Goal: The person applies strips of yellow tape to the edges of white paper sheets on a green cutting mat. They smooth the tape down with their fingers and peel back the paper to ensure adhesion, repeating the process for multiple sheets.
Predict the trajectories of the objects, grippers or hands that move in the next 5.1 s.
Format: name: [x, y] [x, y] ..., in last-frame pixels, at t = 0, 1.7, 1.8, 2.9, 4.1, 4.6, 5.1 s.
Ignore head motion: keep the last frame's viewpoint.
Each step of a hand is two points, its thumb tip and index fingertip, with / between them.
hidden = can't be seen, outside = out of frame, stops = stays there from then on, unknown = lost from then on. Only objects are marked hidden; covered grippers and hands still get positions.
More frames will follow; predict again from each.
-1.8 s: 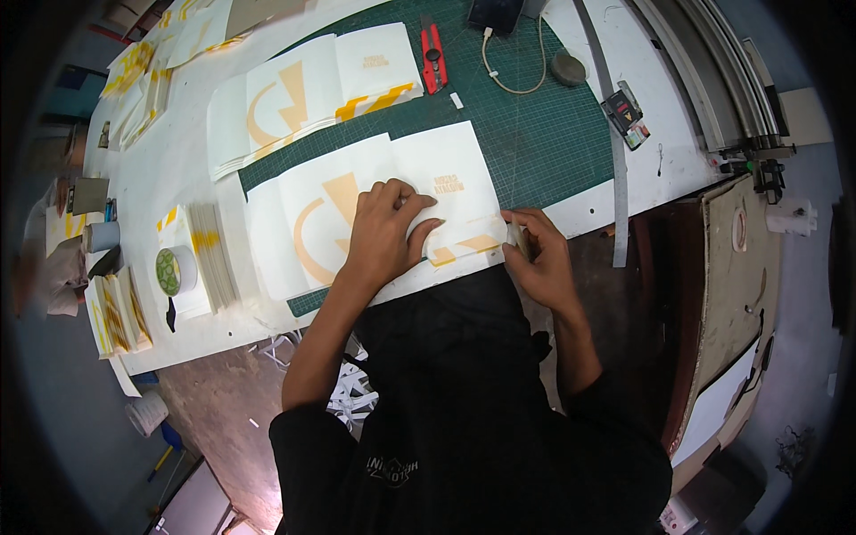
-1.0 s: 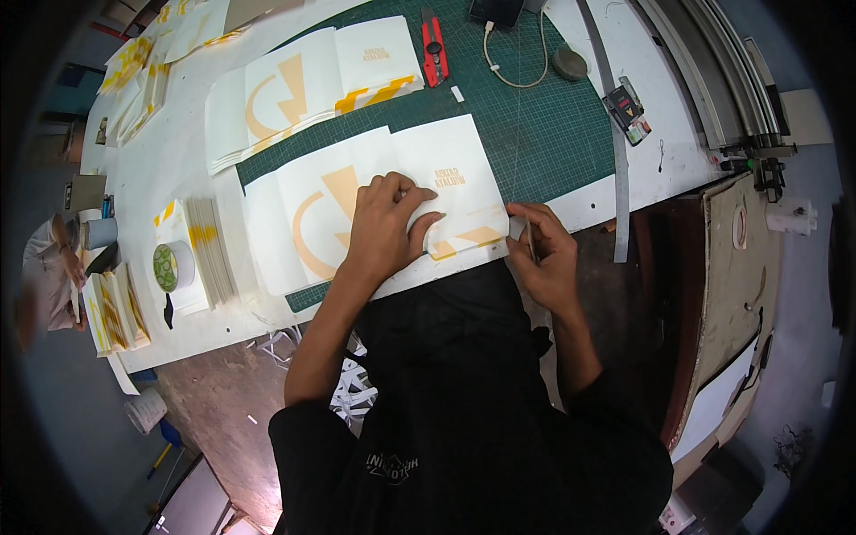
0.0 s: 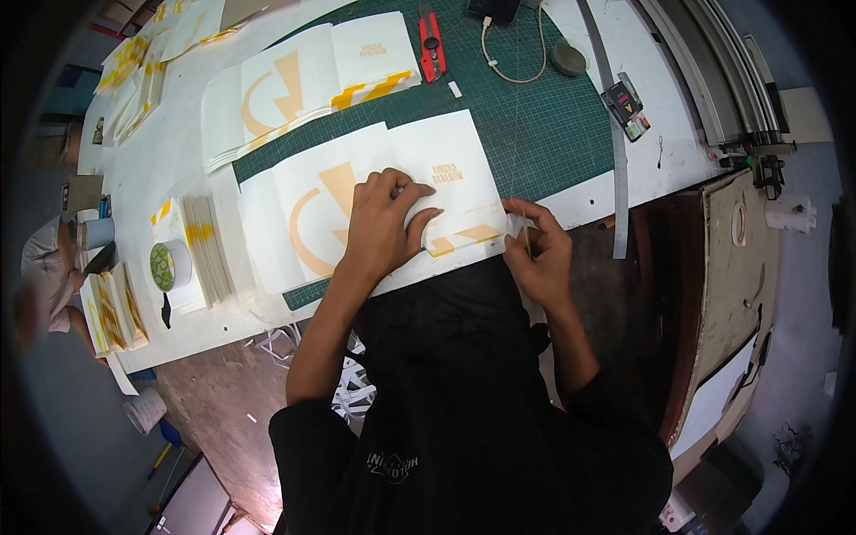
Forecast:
clear plastic strip: [518, 229] [511, 214] stops
right hand: [508, 241]/[510, 202] [488, 212]/[493, 195] [491, 216]/[495, 196] [491, 238]/[498, 204] [482, 217]/[500, 202] stops

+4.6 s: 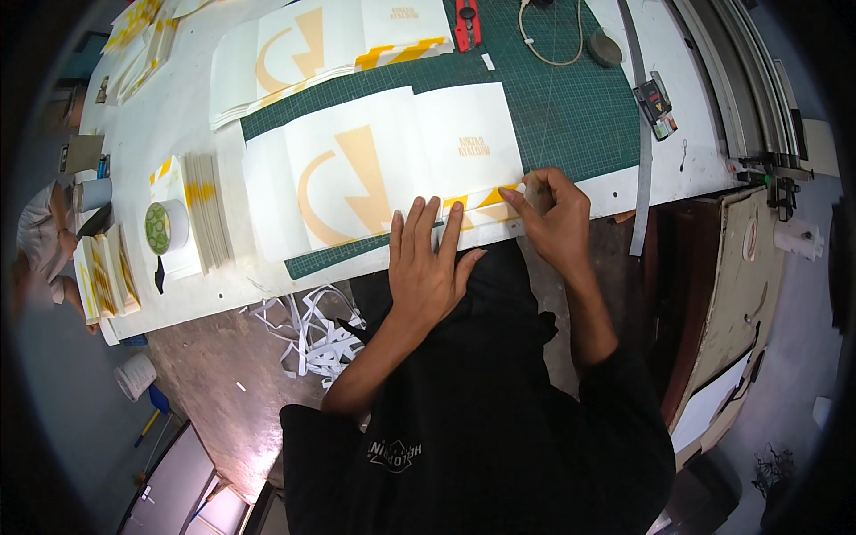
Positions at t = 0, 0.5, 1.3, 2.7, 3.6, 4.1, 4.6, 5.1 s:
white paper sheet with yellow logo: [387, 165] [386, 165] [387, 163] [387, 163] [386, 162] [385, 161] [228, 93] [306, 21]
clear plastic strip: [536, 194] [539, 200] [538, 194] [552, 207] [433, 227] [588, 201] [578, 164] [567, 162]
left hand: [478, 252]/[459, 207] [476, 250]/[459, 206] [483, 253]/[456, 206] [490, 251]/[483, 205] [461, 197]/[451, 162] [484, 219]/[470, 192] [153, 89]/[161, 91] [400, 20]/[396, 22]
right hand: [507, 195]/[527, 186] [508, 193]/[528, 183] [510, 188]/[528, 181] [550, 200]/[560, 185] [427, 247]/[426, 230] [596, 171]/[594, 168] [584, 139]/[583, 137] [573, 137]/[572, 134]

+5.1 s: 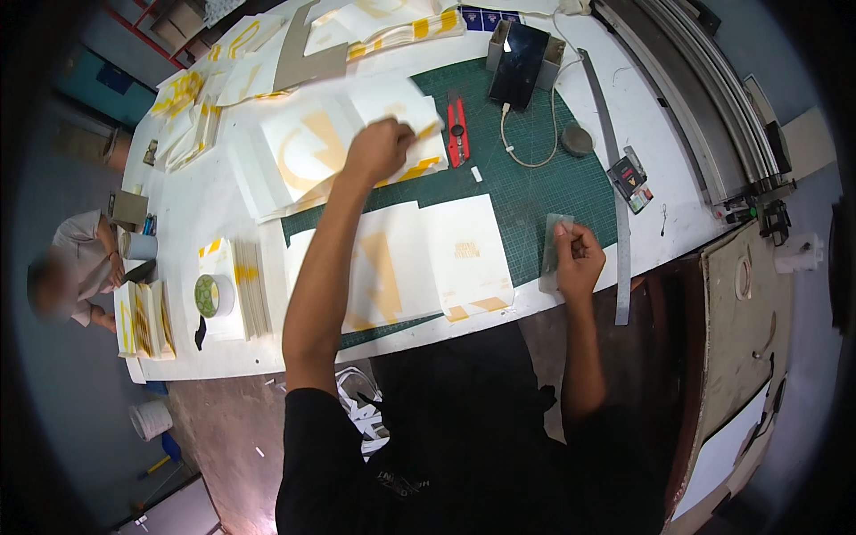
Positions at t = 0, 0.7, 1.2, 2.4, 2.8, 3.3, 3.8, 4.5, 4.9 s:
white paper sheet with yellow logo: [334, 140] [359, 157] stops
clear plastic strip: [555, 251] [547, 225] stops
left hand: [409, 138]/[407, 138] [427, 281]/[429, 261] [311, 290]/[305, 278] [366, 288]/[347, 255] [373, 290]/[350, 254] [373, 289]/[348, 254] [379, 288]/[348, 249] [435, 330]/[427, 314] [451, 356]/[451, 340]
right hand: [557, 228]/[558, 225] [529, 281]/[535, 261] [514, 308]/[526, 280] [511, 307]/[513, 284] [511, 308]/[512, 284] [509, 307]/[512, 283] [532, 283]/[536, 265] [523, 315]/[521, 303] [524, 316]/[517, 300]

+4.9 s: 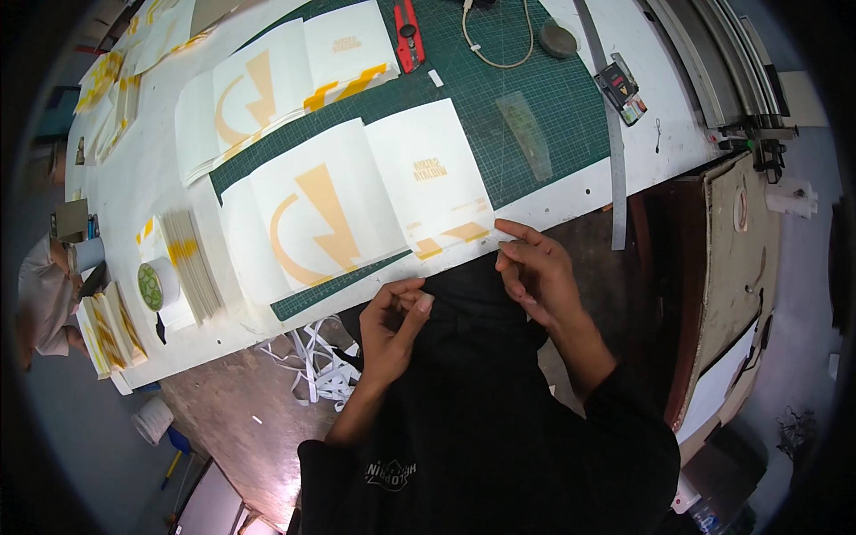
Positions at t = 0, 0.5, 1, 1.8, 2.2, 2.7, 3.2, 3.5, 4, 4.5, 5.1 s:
left hand: [425, 302]/[422, 281] [424, 298]/[423, 280] [423, 299]/[420, 280] [415, 247]/[406, 208] [425, 250]/[411, 205] [426, 238]/[410, 204] stops
right hand: [507, 244]/[495, 224] [489, 223]/[495, 225] [487, 199]/[495, 206] [469, 225]/[462, 211] [472, 224]/[463, 212] [473, 221]/[465, 212] [470, 224]/[463, 207] [470, 221]/[462, 207] [467, 227]/[462, 209] [467, 222]/[462, 206] [443, 221]/[444, 210]

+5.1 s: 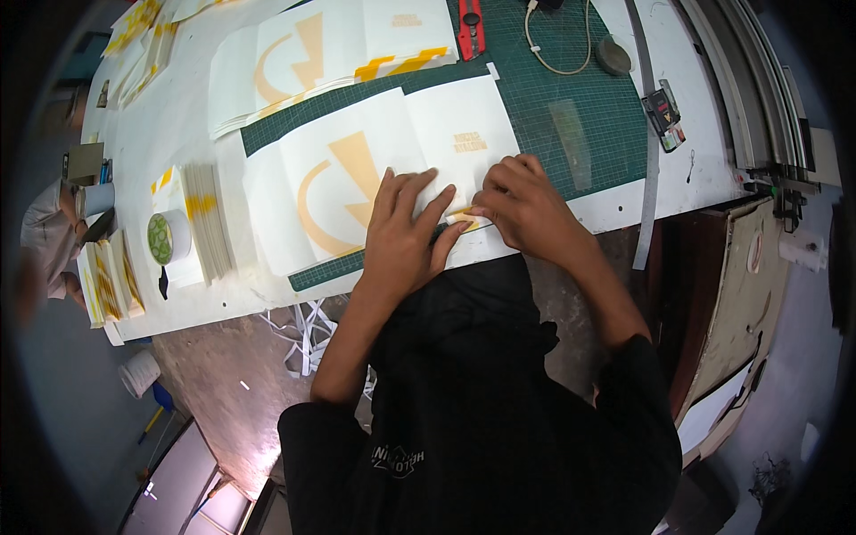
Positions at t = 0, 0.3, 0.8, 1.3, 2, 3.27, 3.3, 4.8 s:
white paper sheet with yellow logo: [384, 166] [384, 165] [383, 167] [384, 168] [385, 170] [388, 172] [387, 172] [324, 40]
left hand: [456, 224]/[453, 190] [460, 243]/[452, 196] [473, 253]/[458, 205] [478, 253]/[461, 202] [473, 248]/[452, 202] [473, 194]/[436, 166] [473, 194]/[435, 164] [401, 31]/[398, 29]
right hand: [478, 213]/[481, 202] [472, 202]/[480, 192] [473, 201]/[484, 191] [490, 194]/[499, 184] [495, 187]/[509, 182] [497, 205]/[506, 211] [490, 208]/[498, 215] [525, 208]/[532, 210]

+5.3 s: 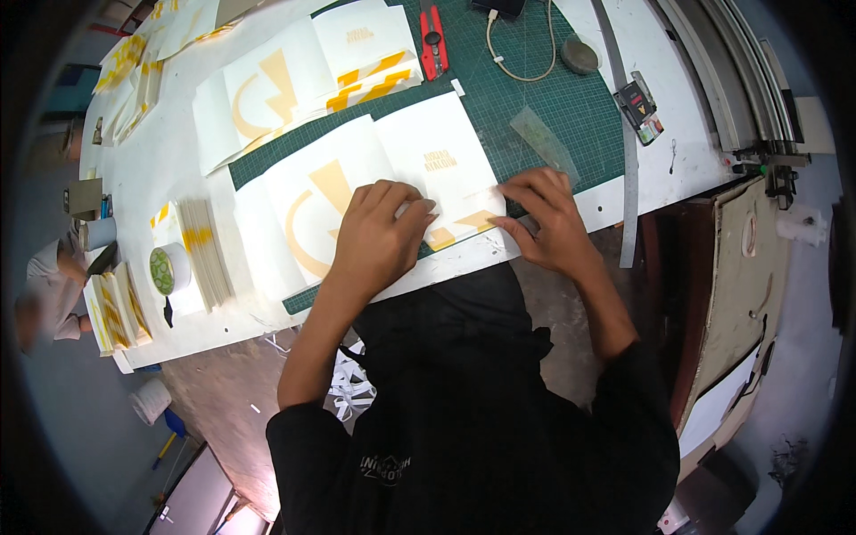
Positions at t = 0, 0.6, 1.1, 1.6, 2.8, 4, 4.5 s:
left hand: [426, 220]/[427, 207] [442, 243]/[428, 204] [445, 242]/[426, 205] [441, 237]/[428, 206] [459, 261]/[439, 215] [456, 202]/[421, 190] [460, 206]/[419, 177]
right hand: [499, 223]/[501, 189] [491, 232]/[506, 193] [496, 230]/[507, 190] [473, 227]/[471, 214] [470, 205]/[487, 192] [495, 195]/[510, 190] [491, 210]/[501, 206]

